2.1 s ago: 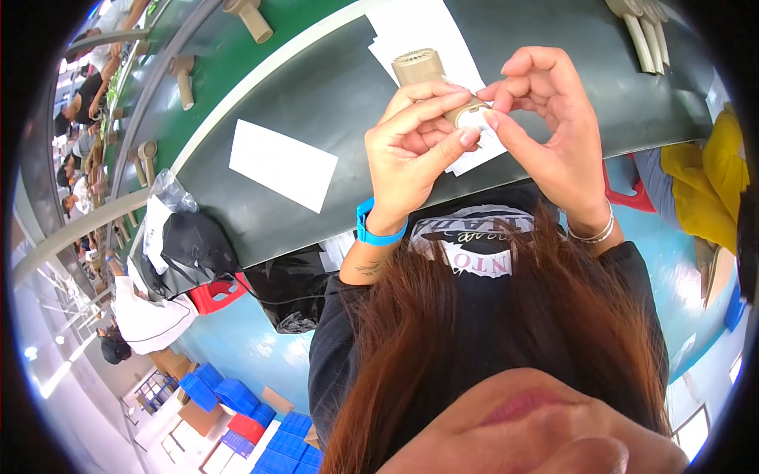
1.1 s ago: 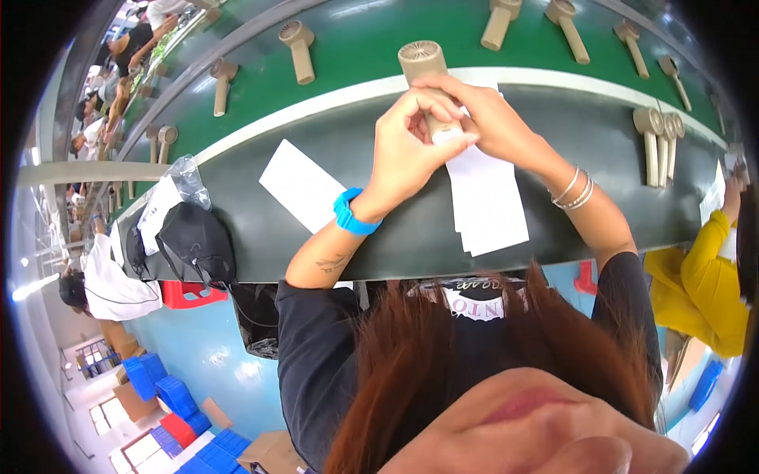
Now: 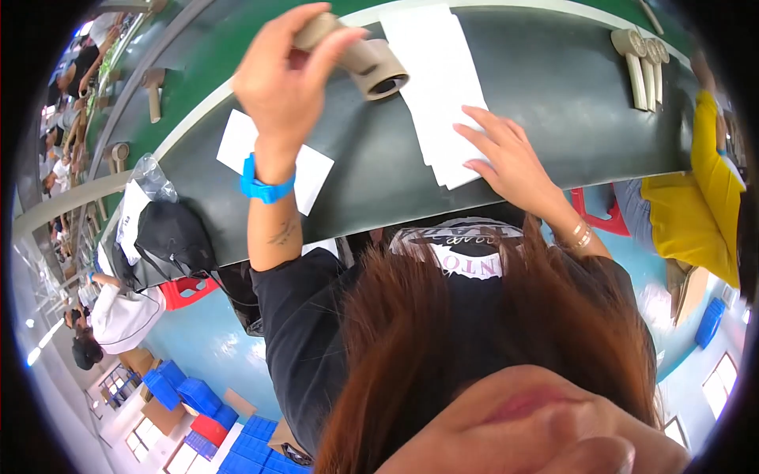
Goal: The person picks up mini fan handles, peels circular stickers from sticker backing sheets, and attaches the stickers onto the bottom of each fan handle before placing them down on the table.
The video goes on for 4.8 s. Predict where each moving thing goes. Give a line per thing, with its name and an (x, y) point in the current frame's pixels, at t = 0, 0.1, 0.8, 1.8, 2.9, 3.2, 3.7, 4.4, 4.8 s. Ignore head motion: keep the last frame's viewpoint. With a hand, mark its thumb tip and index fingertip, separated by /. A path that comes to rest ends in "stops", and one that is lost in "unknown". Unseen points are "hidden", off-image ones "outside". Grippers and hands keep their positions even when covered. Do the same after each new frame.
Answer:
beige mini fan: (353, 55) (403, 69) (437, 66) (440, 72) (473, 119) stops
round white sticker: hidden hidden hidden (500, 129) (495, 153) (494, 153) (497, 153) (496, 159) (493, 158)
left hand: (341, 36)/(312, 11) (406, 54)/(378, 20) (452, 69)/(427, 29) (456, 74)/(431, 42) (482, 164)/(487, 117) (485, 165)/(490, 120) (486, 165)/(492, 121) (491, 166)/(494, 129) (487, 164)/(491, 128)
right hand: (473, 154)/(460, 121) (466, 154)/(454, 119) (491, 129)/(495, 124) (515, 127)/(516, 122) (512, 146)/(526, 112) (515, 146)/(528, 117) (516, 145)/(528, 116) (515, 150)/(531, 111) (515, 145)/(531, 106)

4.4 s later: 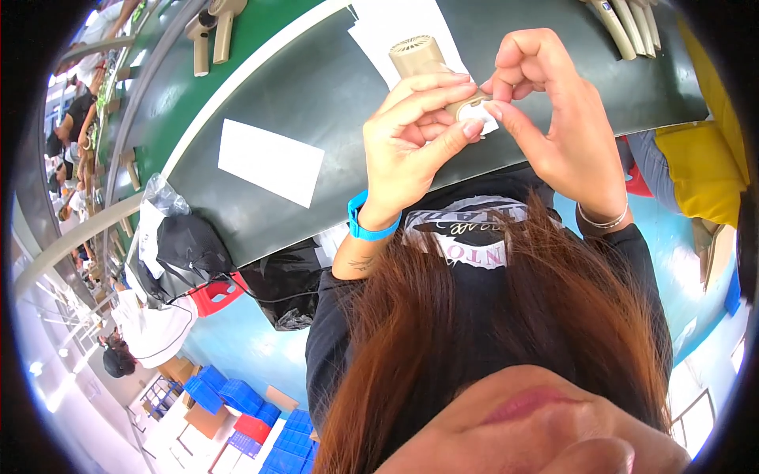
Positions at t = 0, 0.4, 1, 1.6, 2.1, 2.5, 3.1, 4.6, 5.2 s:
beige mini fan: (439, 78) (435, 77) outside outside outside stops
beige mini fan: hidden hidden outside outside outside (297, 82) (306, 130) (375, 70) (371, 86)
beige mini fan: (224, 25) (224, 25) (224, 25) (204, 50) (219, 32) (235, 99) (240, 112) stops
beige mini fan: hidden (267, 3) (267, 3) (267, 3) (240, 13) (260, 80) (265, 93) stops
round white sticker: (474, 116) (472, 115) (419, 22) hidden hidden hidden hidden hidden hidden
round white sticker: hidden hidden hidden hidden hidden hidden hidden (450, 79) (437, 106)
left hand: (474, 125)/(468, 85) (469, 123)/(466, 85) (436, 26)/outside (216, 61)/(219, 53) (263, 24)/(241, 34) (291, 97)/(259, 97) (344, 86)/(343, 76) (422, 89)/(405, 51) (436, 125)/(422, 75)
right hand: (493, 103)/(498, 56) (493, 97)/(498, 52) (429, 15)/outside outside outside (369, 80)/(344, 65) (467, 85)/(460, 75) (470, 75)/(482, 32) (458, 98)/(470, 57)

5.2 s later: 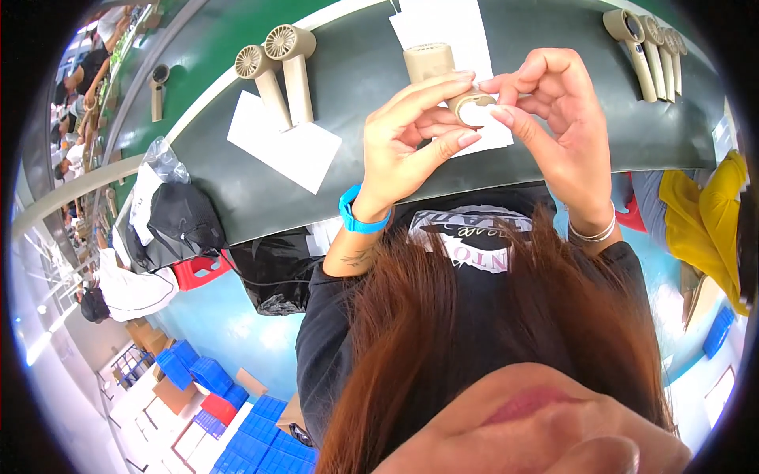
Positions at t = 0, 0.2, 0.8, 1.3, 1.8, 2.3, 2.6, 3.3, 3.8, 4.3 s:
beige mini fan: (448, 82) (451, 81) (449, 83) (450, 83) (452, 69) (453, 53) outside hidden hidden hidden
beige mini fan: hidden hidden hidden hidden hidden outside outside outside (439, 51) (432, 31)
round white sticker: (477, 114) (479, 115) (479, 118) (481, 118) (485, 124) (460, 85) outside hidden hidden hidden
stack of white sticker sheets: (451, 59) (451, 59) (451, 59) (451, 59) (451, 59) (451, 59) (451, 59) (447, 67) (464, 75) (454, 51)
right hand: (498, 110)/(519, 74) (499, 110)/(520, 74) (500, 113)/(518, 79) (504, 114)/(517, 75) (507, 115)/(521, 76) (467, 104)/(446, 45) outside (471, 18)/outside (474, 107)/(470, 84) (477, 105)/(477, 95)

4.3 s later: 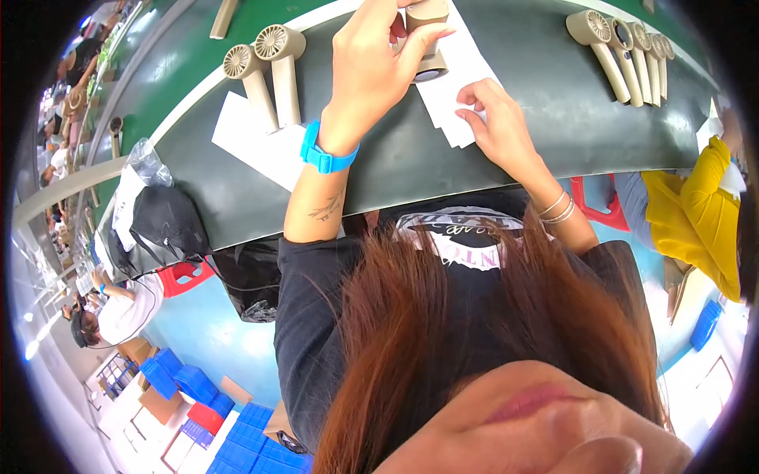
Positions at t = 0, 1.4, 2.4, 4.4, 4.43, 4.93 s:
beige mini fan: (427, 36) (447, 82) (459, 84) outside outside outside
left hand: (440, 29)/(423, 9) (460, 124)/(452, 80) (475, 127)/(469, 89) (454, 85)/(445, 49) (452, 78)/(443, 45) outside
right hand: (463, 108)/(463, 99) (492, 107)/(521, 69) (500, 114)/(528, 74) (503, 112)/(506, 108) (514, 107)/(517, 103) (613, 95)/(639, 87)

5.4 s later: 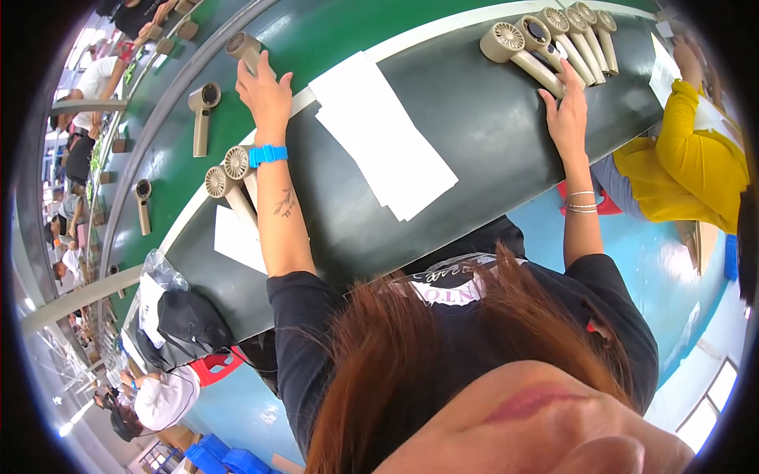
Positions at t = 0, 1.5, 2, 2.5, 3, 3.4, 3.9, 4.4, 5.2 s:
beige mini fan: (249, 55) (151, 191) stops
beige mini fan: (522, 59) (381, 172) (380, 172) (383, 175) (389, 179) (377, 168) hidden hidden (218, 92)
round white sticker: hidden (391, 212) (392, 213) (401, 210) (416, 215) (399, 200) hidden hidden (238, 108)
left hand: (283, 72)/(265, 51) (414, 198)/(390, 155) (416, 198)/(394, 157) (421, 202)/(399, 163) (430, 204)/(410, 165) (413, 195)/(390, 156) (321, 28)/(306, 26) (393, 123)/(388, 103) (409, 152)/(406, 128)
right hand: (542, 88)/(566, 61) (423, 183)/(431, 132) (423, 185)/(434, 137) (429, 188)/(433, 141) (440, 187)/(436, 140) (446, 157)/(457, 104) (427, 115)/(427, 95) (449, 159)/(447, 154) (451, 60)/(452, 51)

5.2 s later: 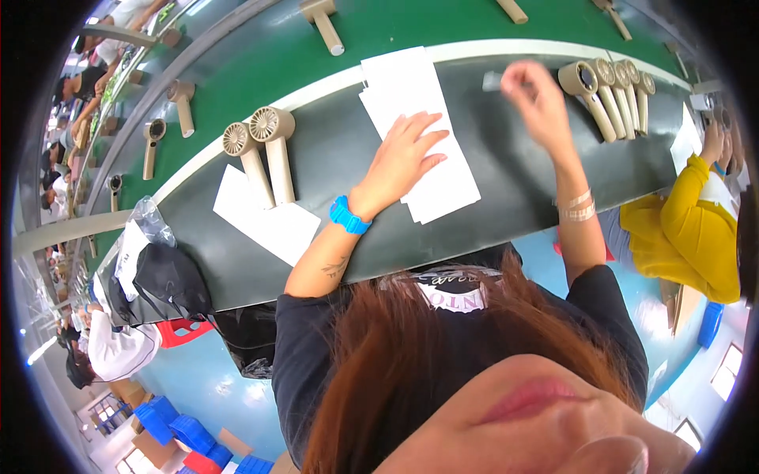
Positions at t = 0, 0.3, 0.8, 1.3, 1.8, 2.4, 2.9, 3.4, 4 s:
beige mini fan: (512, 9) outside (443, 111) (425, 164) (440, 183) (446, 186) (454, 192) (471, 200) (490, 217)
round white sticker: (492, 82) (488, 70) (474, 41) (480, 187) (459, 203) (470, 202) (476, 207) (487, 214) (500, 231)
left hand: (441, 157)/(444, 133) (450, 159)/(451, 136) (449, 157)/(452, 117) (429, 180)/(430, 151) (445, 206)/(451, 173) (456, 207)/(465, 174) (460, 213)/(472, 179) (468, 221)/(478, 184) (483, 234)/(495, 198)
right hand: (505, 83)/(508, 75) (503, 10)/outside (462, 115)/(494, 51) (491, 187)/(498, 174) (475, 198)/(497, 160) (486, 197)/(505, 161) (493, 203)/(513, 169) (504, 207)/(528, 177) (517, 225)/(546, 196)

